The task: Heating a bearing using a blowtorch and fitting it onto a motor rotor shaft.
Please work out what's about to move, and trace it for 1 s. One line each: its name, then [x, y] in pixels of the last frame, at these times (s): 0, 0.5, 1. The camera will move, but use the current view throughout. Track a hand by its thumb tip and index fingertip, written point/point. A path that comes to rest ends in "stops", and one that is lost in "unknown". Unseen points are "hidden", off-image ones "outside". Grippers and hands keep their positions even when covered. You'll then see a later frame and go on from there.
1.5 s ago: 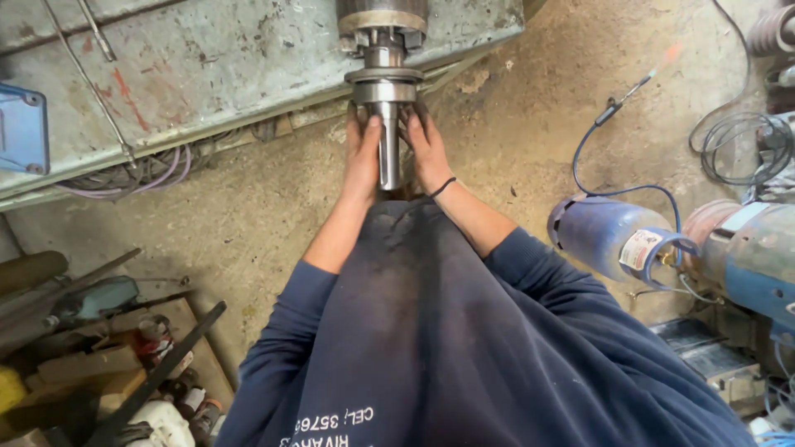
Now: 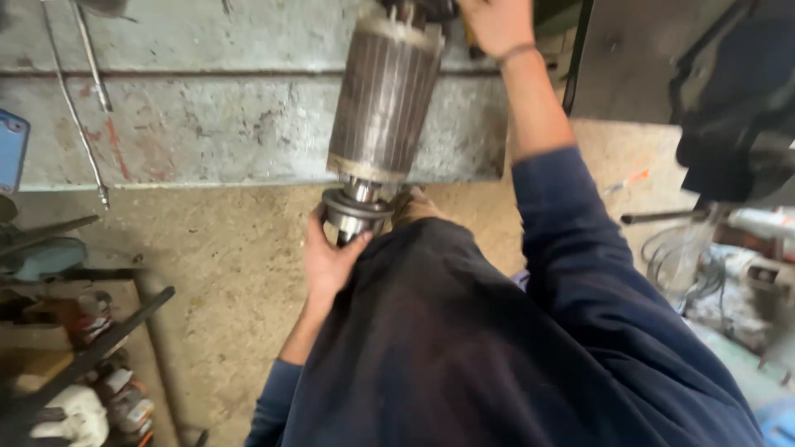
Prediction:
motor rotor with shaft and bearings: [385, 102] [402, 99] [400, 90]
left hand: [367, 233]/[324, 202] [400, 214]/[347, 192] [404, 216]/[358, 195]

